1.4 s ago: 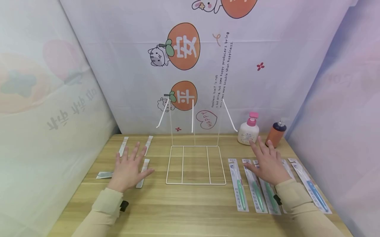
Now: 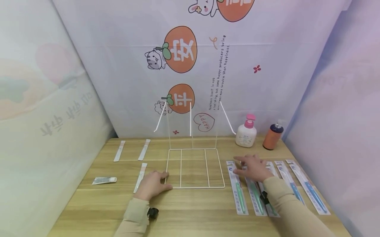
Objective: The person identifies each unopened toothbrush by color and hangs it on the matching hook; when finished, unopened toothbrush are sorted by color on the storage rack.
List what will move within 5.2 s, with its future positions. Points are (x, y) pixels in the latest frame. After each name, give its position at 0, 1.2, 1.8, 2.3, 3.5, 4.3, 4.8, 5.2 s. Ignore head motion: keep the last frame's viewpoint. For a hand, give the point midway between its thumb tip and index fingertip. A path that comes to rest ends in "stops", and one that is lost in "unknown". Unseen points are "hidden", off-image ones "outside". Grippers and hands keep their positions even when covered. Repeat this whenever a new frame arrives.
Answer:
packaged green toothbrush: (237, 187) (218, 162) (194, 159) (193, 149) (194, 127) (194, 123) stops
right hand: (237, 164) (222, 149) (198, 149) (196, 139) (196, 116) (202, 118) (226, 133) (246, 146)

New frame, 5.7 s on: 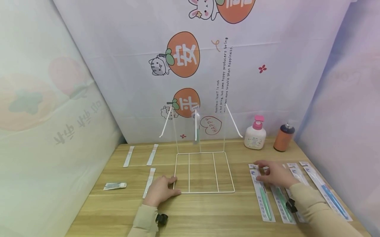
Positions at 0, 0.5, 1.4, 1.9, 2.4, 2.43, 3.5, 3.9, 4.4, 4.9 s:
packaged green toothbrush: (261, 192) (262, 192) (245, 179) (220, 170) (202, 169) (201, 168) (195, 150) (195, 140) (196, 134) (196, 134)
right hand: (258, 171) (258, 174) (244, 158) (223, 152) (206, 154) (206, 154) (199, 141) (201, 131) (200, 124) (201, 124)

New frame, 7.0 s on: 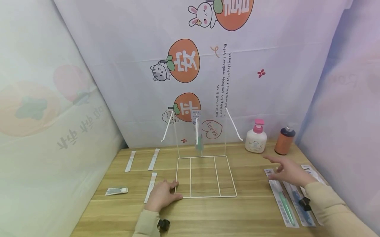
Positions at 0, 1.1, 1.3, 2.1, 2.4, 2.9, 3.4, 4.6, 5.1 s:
packaged green toothbrush: (281, 197) (281, 197) (281, 197) (259, 184) (238, 177) (209, 173) (199, 169) (196, 143) (197, 141)
right hand: (268, 166) (275, 177) (275, 177) (255, 163) (237, 160) (210, 160) (201, 156) (202, 134) (202, 134)

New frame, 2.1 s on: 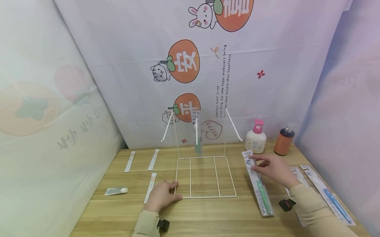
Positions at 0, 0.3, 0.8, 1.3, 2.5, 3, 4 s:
packaged green toothbrush: (258, 184) (237, 177) (208, 173) (199, 168) (196, 144) (196, 141) (198, 139)
right hand: (254, 163) (236, 160) (210, 160) (201, 156) (202, 134) (202, 134) (231, 145)

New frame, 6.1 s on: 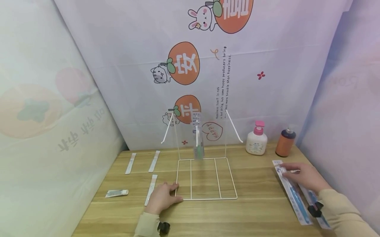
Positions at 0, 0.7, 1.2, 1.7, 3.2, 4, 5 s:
packaged blue toothbrush: (292, 192) (263, 176) (252, 174) (240, 167) (225, 134) stops
right hand: (284, 170) (262, 154) (252, 155) (244, 152) (231, 122) (232, 122) (262, 141)

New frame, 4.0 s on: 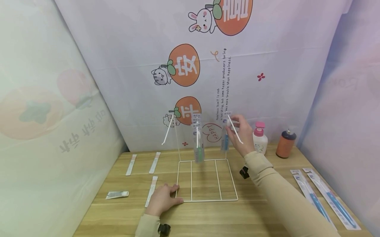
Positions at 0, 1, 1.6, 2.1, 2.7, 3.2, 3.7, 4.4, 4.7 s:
packaged blue toothbrush: (313, 199) (313, 199) (313, 199) (313, 200) (313, 200) (309, 196) (290, 183) (261, 173) (249, 172)
right hand: (232, 123) (263, 142) (302, 170) (306, 179) (305, 178) (300, 174) (285, 162) (264, 155) (253, 157)

